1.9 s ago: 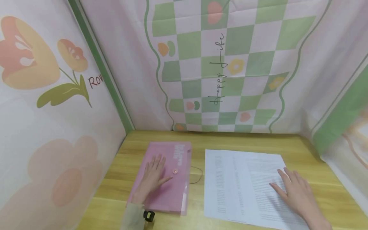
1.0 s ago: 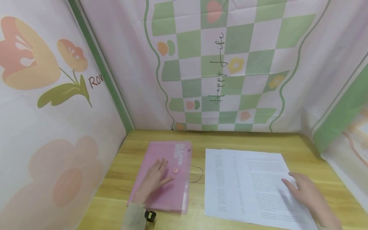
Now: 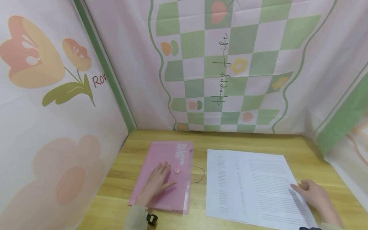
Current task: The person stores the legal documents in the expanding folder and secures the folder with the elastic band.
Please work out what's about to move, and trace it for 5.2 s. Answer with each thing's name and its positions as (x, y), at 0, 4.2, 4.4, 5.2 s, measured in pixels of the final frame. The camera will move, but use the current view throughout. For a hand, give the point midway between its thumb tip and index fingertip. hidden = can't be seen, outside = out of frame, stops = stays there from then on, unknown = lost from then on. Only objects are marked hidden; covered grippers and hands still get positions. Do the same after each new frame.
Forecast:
left hand: (180, 173) (197, 177) (197, 178) (194, 173)

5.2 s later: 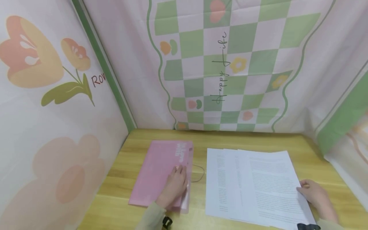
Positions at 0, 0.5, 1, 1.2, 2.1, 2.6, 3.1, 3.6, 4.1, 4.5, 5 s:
white printed document: hidden (272, 187) (272, 185) (271, 183) (266, 176) (255, 173) (244, 172) (237, 170) (228, 169) (220, 168) (214, 167)
left hand: (193, 172) (191, 169) (190, 168) (190, 168) (189, 165) (188, 164) (187, 164) stops

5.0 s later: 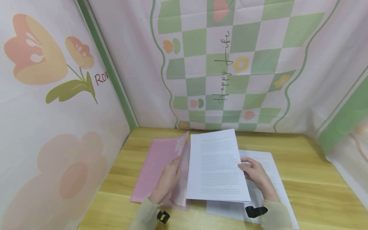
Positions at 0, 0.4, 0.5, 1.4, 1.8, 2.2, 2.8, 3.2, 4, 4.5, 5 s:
white printed document: (216, 166) (211, 166) (210, 166) (203, 168) (201, 169) (198, 170) (195, 172) (192, 171) (191, 172) (188, 172) (186, 171)
right hand: (247, 163) (242, 164) (241, 164) (233, 165) (229, 166) (225, 167) (222, 169) (219, 168) (218, 164) (214, 163) (211, 163)

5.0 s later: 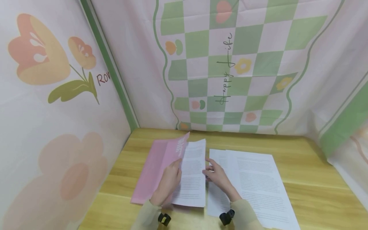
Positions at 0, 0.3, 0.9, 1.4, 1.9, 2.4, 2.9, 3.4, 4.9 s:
right hand: (212, 165) (211, 164) (210, 162) (213, 163) (210, 163) (208, 163) (207, 162) (207, 162) (201, 162)

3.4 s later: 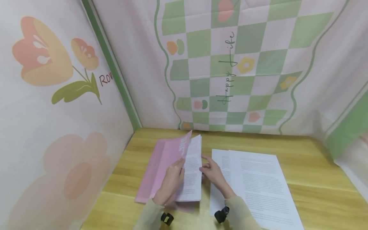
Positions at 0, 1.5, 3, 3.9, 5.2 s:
right hand: (209, 162) (203, 162) (202, 167) (219, 169) (289, 177)

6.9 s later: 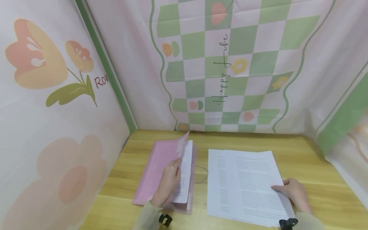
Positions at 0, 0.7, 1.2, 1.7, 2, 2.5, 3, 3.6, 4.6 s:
right hand: (286, 188) (288, 186) (285, 186) (284, 188) (284, 187) (287, 185) (288, 183) (288, 178) unknown

